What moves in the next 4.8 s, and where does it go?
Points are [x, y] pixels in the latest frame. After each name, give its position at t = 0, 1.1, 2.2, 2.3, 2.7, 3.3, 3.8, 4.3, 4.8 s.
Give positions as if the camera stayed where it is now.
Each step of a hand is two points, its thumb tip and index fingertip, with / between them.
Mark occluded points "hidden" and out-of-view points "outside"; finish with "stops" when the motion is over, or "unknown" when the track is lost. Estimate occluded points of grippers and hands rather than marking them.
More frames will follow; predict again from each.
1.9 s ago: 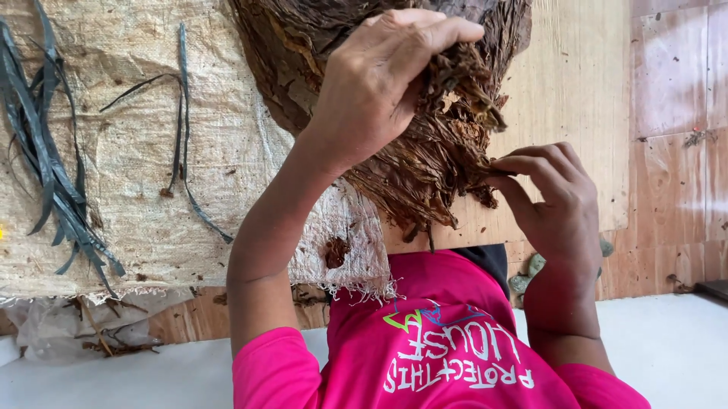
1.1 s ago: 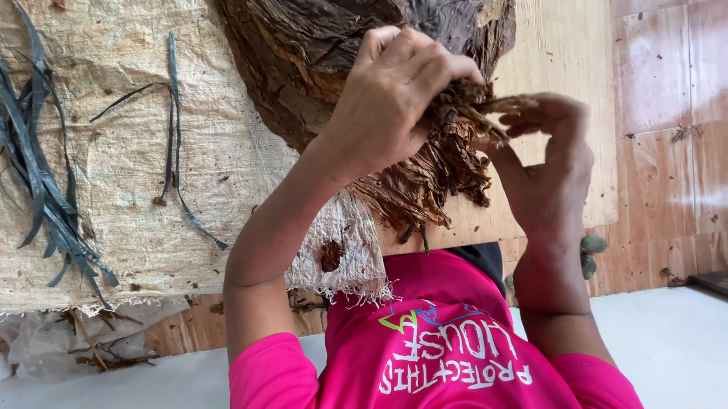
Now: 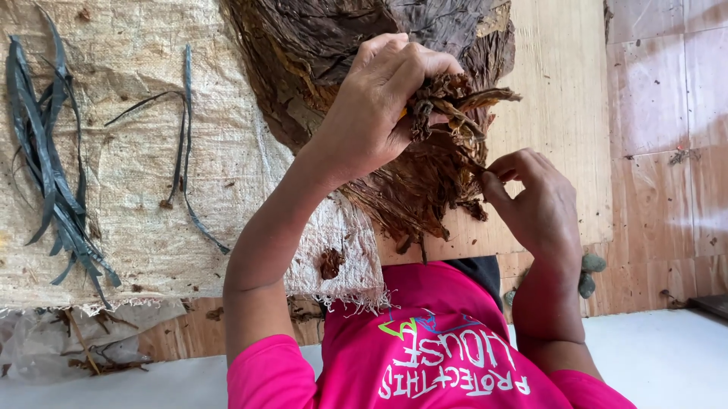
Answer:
bundle of dried tobacco leaves: [392, 25] [399, 26] [391, 39] [391, 40] [395, 49] [383, 28] [392, 34] [382, 3] [391, 31]
left hand: [435, 109]/[456, 70] [437, 122]/[476, 105] [454, 122]/[472, 94] [454, 122]/[473, 96] [469, 130]/[481, 123] [448, 113]/[463, 102] [443, 153]/[491, 137] [449, 129]/[481, 144] [414, 163]/[474, 125]
right hand: [485, 177]/[494, 175] [494, 141]/[507, 126] [477, 183]/[490, 173] [494, 172]/[503, 169] [506, 169]/[497, 151] [478, 178]/[493, 182] [484, 185]/[497, 183] [518, 113]/[471, 124] [522, 131]/[447, 134]

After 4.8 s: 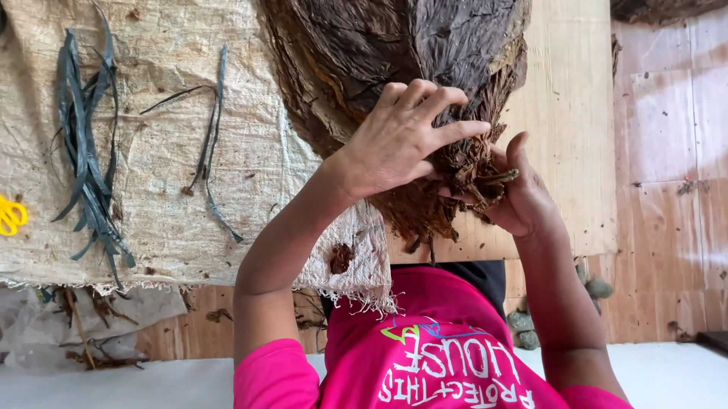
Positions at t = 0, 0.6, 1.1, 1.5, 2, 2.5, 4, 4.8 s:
bundle of dried tobacco leaves: [412, 40] [418, 41] outside outside [420, 44] [416, 24] [414, 35] [411, 38]
left hand: [425, 164]/[484, 127] [464, 136]/[496, 144] [436, 153]/[512, 137] [419, 155]/[478, 107] [448, 161]/[471, 142] [458, 91]/[473, 66] [451, 119]/[480, 110] [423, 105]/[473, 98]
right hand: [528, 135]/[457, 139] [559, 162]/[482, 156] [522, 116]/[456, 137] [515, 126]/[459, 137] [531, 159]/[494, 157] [450, 194]/[477, 169] [479, 174]/[482, 171] [480, 194]/[490, 184]

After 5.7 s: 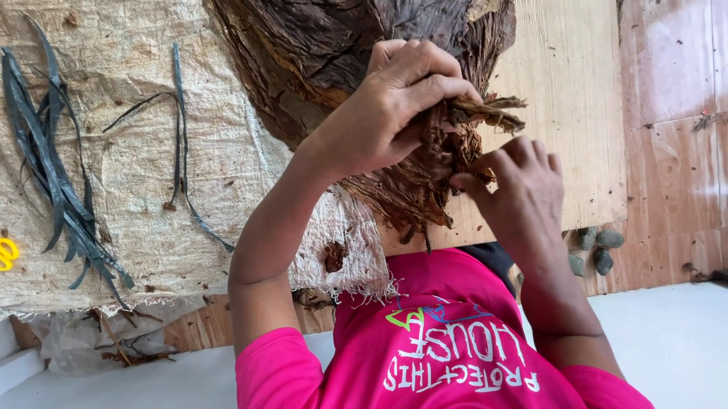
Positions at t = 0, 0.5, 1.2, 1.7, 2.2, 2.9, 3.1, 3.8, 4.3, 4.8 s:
left hand: [447, 117]/[476, 93] [438, 117]/[485, 88] [444, 124]/[489, 98] [453, 117]/[480, 104] [438, 114]/[473, 96] [462, 122]/[478, 105] [446, 97]/[462, 85] [465, 119]/[480, 109] [429, 146]/[479, 128] [439, 152]/[453, 147]
right hand: [454, 174]/[485, 164] [491, 164]/[494, 164] [484, 167]/[497, 161] [506, 169]/[540, 138] [488, 171]/[493, 165] [487, 160]/[518, 143] [467, 158]/[492, 139] [491, 124]/[470, 122] [485, 126]/[461, 130] [475, 127]/[457, 119]

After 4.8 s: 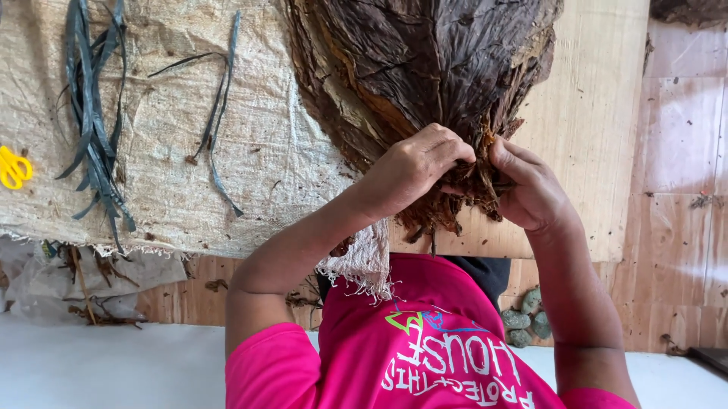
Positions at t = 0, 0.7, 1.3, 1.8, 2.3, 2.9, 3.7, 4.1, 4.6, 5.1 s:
bundle of dried tobacco leaves: [435, 40] outside outside outside outside outside [443, 23] [443, 38] stops
blue-gray plastic tying strip: [217, 119] [224, 78] [227, 90] [273, 72] [270, 65] [100, 63] [518, 116] [510, 125] [524, 124] [466, 126]
thin black plastic strip: [224, 59] [224, 59] [225, 57] [268, 82] [303, 103] [192, 85] stops
left hand: [460, 163]/[474, 159] [229, 95]/[229, 87] [218, 106]/[217, 107] [265, 82]/[249, 29] [276, 70]/[267, 69] [132, 59]/[133, 75] [470, 149]/[478, 151] [456, 149]/[462, 152] [407, 144]/[396, 156] [459, 125]/[450, 132]
right hand: [496, 150]/[480, 140] [512, 133]/[505, 133] [535, 119]/[516, 106] [570, 96]/[552, 86] [551, 99]/[535, 77] [548, 95]/[547, 69] [470, 149]/[479, 130] [532, 134]/[513, 124] [507, 129]/[517, 124] [465, 133]/[482, 126]

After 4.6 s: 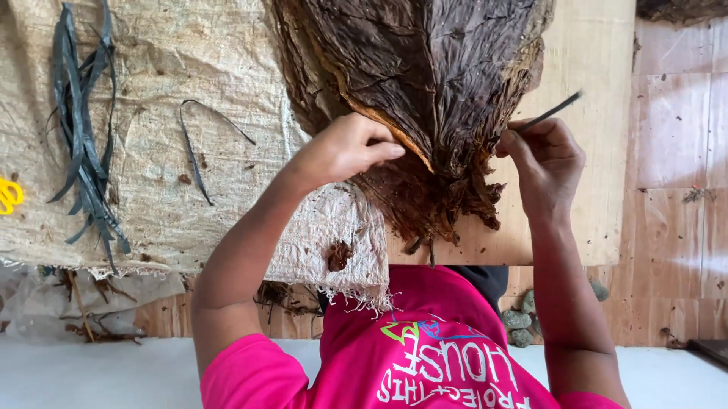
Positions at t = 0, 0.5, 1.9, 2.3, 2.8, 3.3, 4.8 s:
bundle of dried tobacco leaves: [432, 51] [432, 51] [432, 51] [432, 51] [432, 51] [421, 21] [421, 9]
blue-gray plastic tying strip: [518, 130] [459, 135] [460, 131] [462, 124] [453, 131] [451, 130] [458, 125]
left hand: [401, 154]/[391, 166] [453, 136]/[444, 143] [457, 121]/[445, 141] [456, 122]/[452, 129] [431, 124]/[424, 126] [410, 128]/[399, 128] [450, 131]/[454, 126]
right hand: [501, 135]/[510, 130] [459, 141]/[475, 133] [462, 138]/[467, 118] [457, 138]/[473, 135] [486, 130]/[488, 128] [488, 132]/[489, 141] [465, 119]/[477, 99]

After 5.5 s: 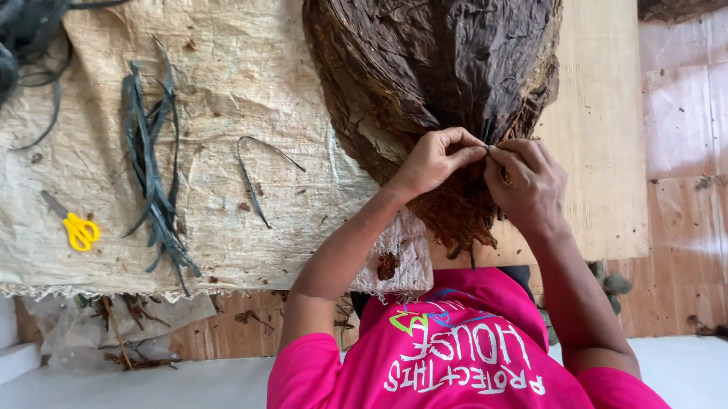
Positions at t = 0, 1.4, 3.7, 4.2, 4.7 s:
bundle of dried tobacco leaves: [449, 40] [465, 36] outside outside outside
blue-gray plastic tying strip: [487, 148] [541, 102] hidden hidden hidden
left hand: [485, 150]/[487, 148] [388, 102]/[406, 118] outside [672, 94]/[651, 73] [667, 94]/[650, 83]
right hand: [489, 154]/[490, 149] [535, 108]/[539, 88] unknown

